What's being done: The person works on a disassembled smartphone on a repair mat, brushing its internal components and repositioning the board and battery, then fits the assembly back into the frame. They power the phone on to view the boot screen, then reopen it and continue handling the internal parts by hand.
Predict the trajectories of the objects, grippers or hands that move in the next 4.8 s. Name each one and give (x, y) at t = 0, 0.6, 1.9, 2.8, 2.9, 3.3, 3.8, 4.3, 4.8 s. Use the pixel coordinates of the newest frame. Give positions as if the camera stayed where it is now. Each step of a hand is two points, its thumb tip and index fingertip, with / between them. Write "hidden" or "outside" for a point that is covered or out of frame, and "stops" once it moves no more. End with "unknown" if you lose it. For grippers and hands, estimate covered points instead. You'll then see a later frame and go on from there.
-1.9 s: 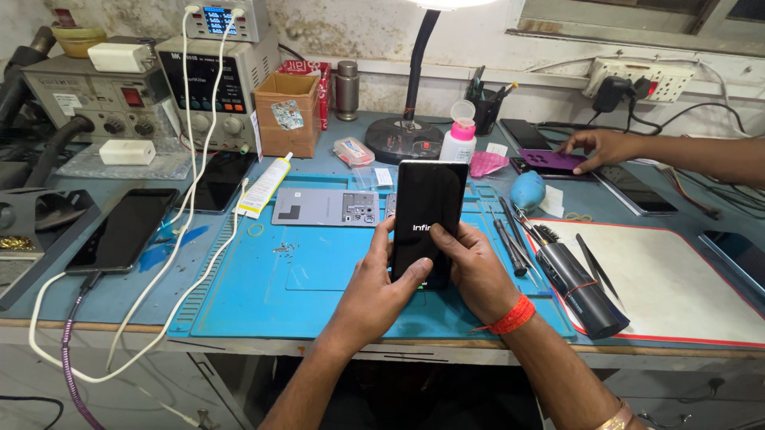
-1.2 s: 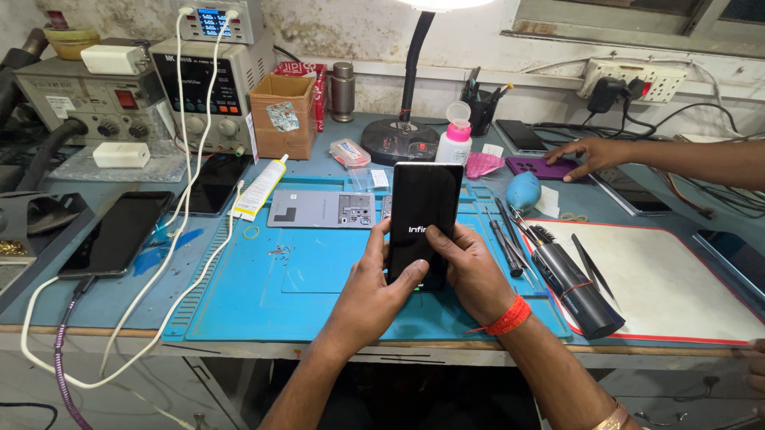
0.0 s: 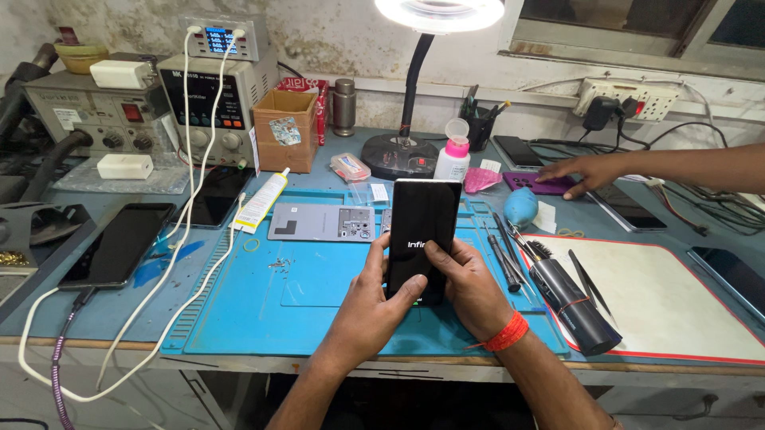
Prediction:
black Infinix smartphone with open back: (422, 242) (423, 242) (421, 245) (416, 246) (416, 246) (408, 250) (363, 242) (368, 255) (373, 256)
small phone speaker module: hidden hidden hidden hidden hidden hidden (388, 305) (391, 313) (393, 320)
left hand: (422, 279)/(403, 234) (423, 280)/(404, 234) (423, 280)/(402, 235) (400, 271)/(391, 228) (399, 271)/(392, 229) (403, 264)/(376, 224) (373, 253)/(381, 239) (347, 250)/(392, 245) (355, 256)/(401, 252)
right hand: (431, 245)/(412, 238) (433, 246)/(414, 239) (432, 247)/(413, 239) (418, 263)/(408, 243) (416, 265)/(406, 245) (443, 248)/(411, 256) (414, 252)/(389, 245) (407, 323)/(396, 299) (408, 329)/(396, 306)

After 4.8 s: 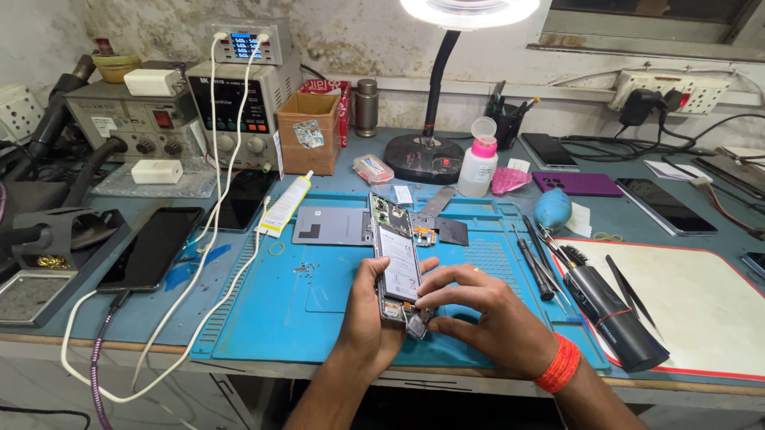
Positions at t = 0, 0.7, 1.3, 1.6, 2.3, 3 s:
black Infinix smartphone with open back: (397, 259) (399, 257) (410, 274) (426, 294) (425, 304) (424, 302)
small phone speaker module: (417, 325) (431, 285) (434, 299) (449, 321) (447, 358) (436, 353)
left hand: (378, 259)/(425, 255) (408, 286)/(406, 239) (411, 272)/(414, 249) (425, 293)/(423, 267) (381, 329)/(393, 285) (437, 372)/(423, 347)
right hand: (432, 335)/(420, 311) (450, 301)/(441, 300) (453, 308)/(449, 295) (466, 327)/(463, 312) (472, 368)/(466, 354) (462, 366)/(451, 355)

